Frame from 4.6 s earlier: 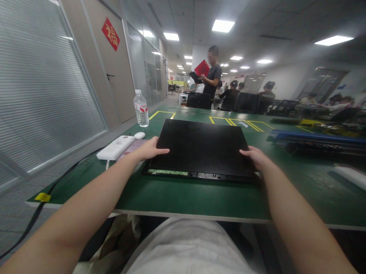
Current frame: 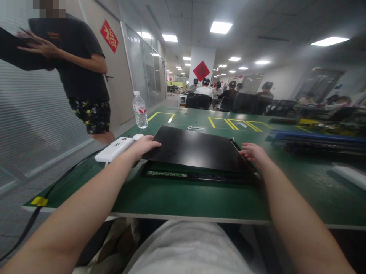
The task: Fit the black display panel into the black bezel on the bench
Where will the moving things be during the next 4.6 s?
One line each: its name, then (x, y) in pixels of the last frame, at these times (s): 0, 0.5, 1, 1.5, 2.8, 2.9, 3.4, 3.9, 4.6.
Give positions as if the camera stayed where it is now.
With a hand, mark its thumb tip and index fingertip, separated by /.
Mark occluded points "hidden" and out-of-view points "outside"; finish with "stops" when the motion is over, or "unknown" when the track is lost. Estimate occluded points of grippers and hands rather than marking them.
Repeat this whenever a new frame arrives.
right hand: (242, 148)/(242, 145) (243, 148)/(244, 148) (243, 149)/(244, 149) (243, 149)/(244, 150) (240, 153)/(240, 154) (241, 153)/(241, 154) (245, 152)/(243, 151) (245, 160)/(240, 157) (245, 162)/(240, 155)

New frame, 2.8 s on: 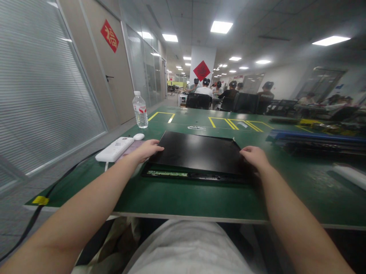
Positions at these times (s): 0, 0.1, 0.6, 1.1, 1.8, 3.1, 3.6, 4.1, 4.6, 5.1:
left hand: (167, 150)/(165, 145) (167, 150)/(165, 145) (166, 150)/(165, 146) (166, 149)/(165, 145) (166, 150)/(164, 144) (165, 152)/(162, 151) (165, 153)/(161, 150) (167, 153)/(162, 151) (169, 166)/(171, 151) (170, 171)/(177, 157)
right hand: (240, 153)/(240, 154) (241, 153)/(241, 154) (245, 152)/(243, 151) (245, 160)/(240, 157) stops

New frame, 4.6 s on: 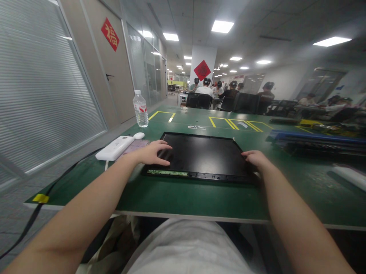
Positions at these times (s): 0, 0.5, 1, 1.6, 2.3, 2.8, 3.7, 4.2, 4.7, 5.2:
left hand: (169, 165)/(172, 150) (170, 170)/(177, 156) (170, 169)/(179, 158) (172, 167)/(177, 157) (155, 151)/(162, 150) (155, 152)/(163, 149) (160, 149)/(164, 138) (160, 145)/(160, 136) (164, 144)/(163, 138) (166, 142)/(163, 144)

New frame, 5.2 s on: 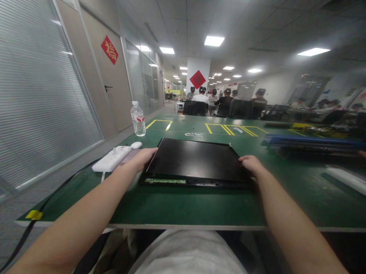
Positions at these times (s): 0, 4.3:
black display panel: (196, 158) (251, 150)
left hand: (164, 151)/(161, 153) (154, 163)/(164, 157)
right hand: (243, 166)/(236, 161) (263, 160)/(272, 156)

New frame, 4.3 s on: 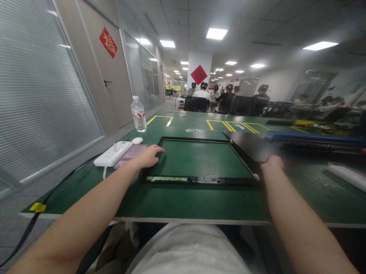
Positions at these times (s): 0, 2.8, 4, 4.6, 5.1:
black display panel: (253, 146) (191, 144) (193, 147) (196, 149) (195, 150)
left hand: (154, 158)/(165, 153) (152, 138)/(152, 132) (156, 141)/(154, 136) (162, 146)/(159, 142) (162, 147)/(159, 143)
right hand: (265, 156)/(274, 153) (240, 153)/(237, 151) (243, 152)/(241, 152) stops

